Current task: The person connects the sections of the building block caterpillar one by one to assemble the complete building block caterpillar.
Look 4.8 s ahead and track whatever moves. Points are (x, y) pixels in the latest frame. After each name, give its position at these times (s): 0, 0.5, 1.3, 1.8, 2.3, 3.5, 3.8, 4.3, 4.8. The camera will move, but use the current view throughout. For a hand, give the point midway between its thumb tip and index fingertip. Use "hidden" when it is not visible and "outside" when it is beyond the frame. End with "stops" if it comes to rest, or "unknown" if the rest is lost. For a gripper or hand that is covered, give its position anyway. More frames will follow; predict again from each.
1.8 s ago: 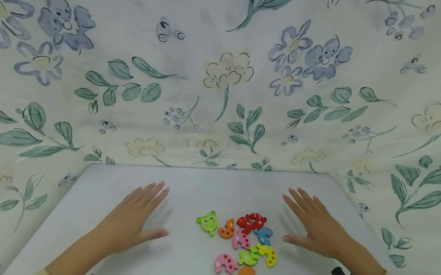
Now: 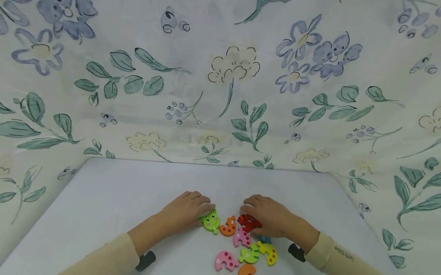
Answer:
green caterpillar head block: (210, 221) (209, 222) (185, 211) stops
red number 2 block: (247, 222) (247, 221) (239, 210) (216, 208) (202, 208) (199, 210) stops
left hand: (203, 217) (202, 222) (178, 213) (179, 211) stops
right hand: (241, 224) (242, 226) (234, 215) (213, 212) (197, 212) (195, 214) (209, 214) (226, 215) (223, 228)

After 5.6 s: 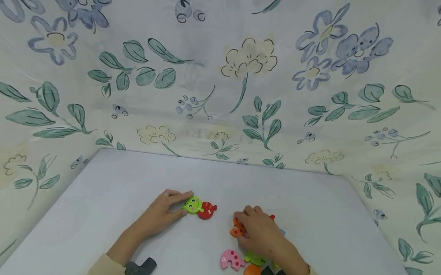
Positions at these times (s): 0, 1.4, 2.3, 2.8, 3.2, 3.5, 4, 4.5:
red number 2 block: (207, 211) (202, 220) stops
orange block with red dots: (238, 228) (230, 224) (235, 227) (234, 227) (233, 230) (229, 230) (213, 221) (212, 223)
right hand: (231, 229) (220, 224) (246, 214) (226, 232) (223, 234) (220, 232) (206, 223) (205, 226)

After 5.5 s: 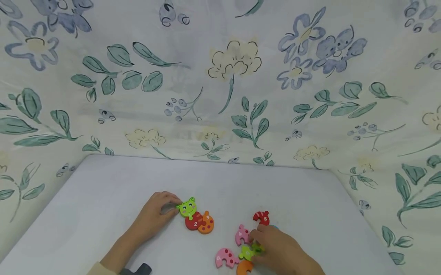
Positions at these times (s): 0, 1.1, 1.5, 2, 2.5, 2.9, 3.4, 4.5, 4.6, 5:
pink dotted number 4 block: (243, 235) (234, 217) (234, 217) (234, 217) (230, 221) (217, 212) (207, 211) (210, 215) stops
green striped block: (250, 251) (244, 229) (244, 228) (247, 230) (245, 232) (244, 234) (244, 234) (245, 227) (244, 227) (242, 225)
right hand: (244, 254) (236, 227) (236, 231) (234, 229) (225, 225) (213, 217) (200, 215) (236, 231) stops

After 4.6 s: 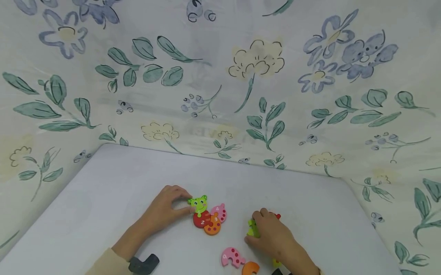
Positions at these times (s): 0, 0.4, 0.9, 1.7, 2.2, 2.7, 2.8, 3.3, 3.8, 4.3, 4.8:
green striped block: (254, 228) (252, 226) (240, 215) (225, 204) stops
red striped block: (276, 217) (276, 217) (276, 217) hidden hidden hidden hidden hidden hidden (287, 226) (290, 227)
right hand: (244, 231) (242, 229) (231, 216) (217, 207) (216, 207) (218, 206) (218, 205) (234, 209) (251, 215) (273, 212) (281, 218)

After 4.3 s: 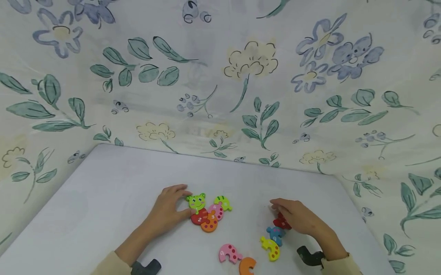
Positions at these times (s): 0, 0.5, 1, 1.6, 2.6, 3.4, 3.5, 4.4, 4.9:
blue dotted block: (276, 235) (276, 235) (277, 232) (275, 232) (267, 227) (256, 228) (253, 226) (234, 207) (232, 209)
red striped block: (282, 222) (284, 223) (289, 231) stops
right hand: (269, 209) (276, 215) (267, 230) (268, 235) (260, 228) (251, 231) (247, 230) (226, 212) (225, 212)

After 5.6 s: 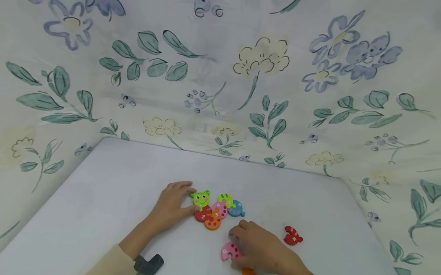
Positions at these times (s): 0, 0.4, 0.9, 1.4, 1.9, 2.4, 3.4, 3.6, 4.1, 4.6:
orange number 10 tail block: (247, 270) (246, 262) (257, 249) (259, 230) (258, 223) (257, 222) (261, 230) stops
right hand: (226, 252) (227, 262) (249, 255) (251, 232) (259, 222) (251, 226) (259, 231) (271, 222) (289, 233) (286, 238)

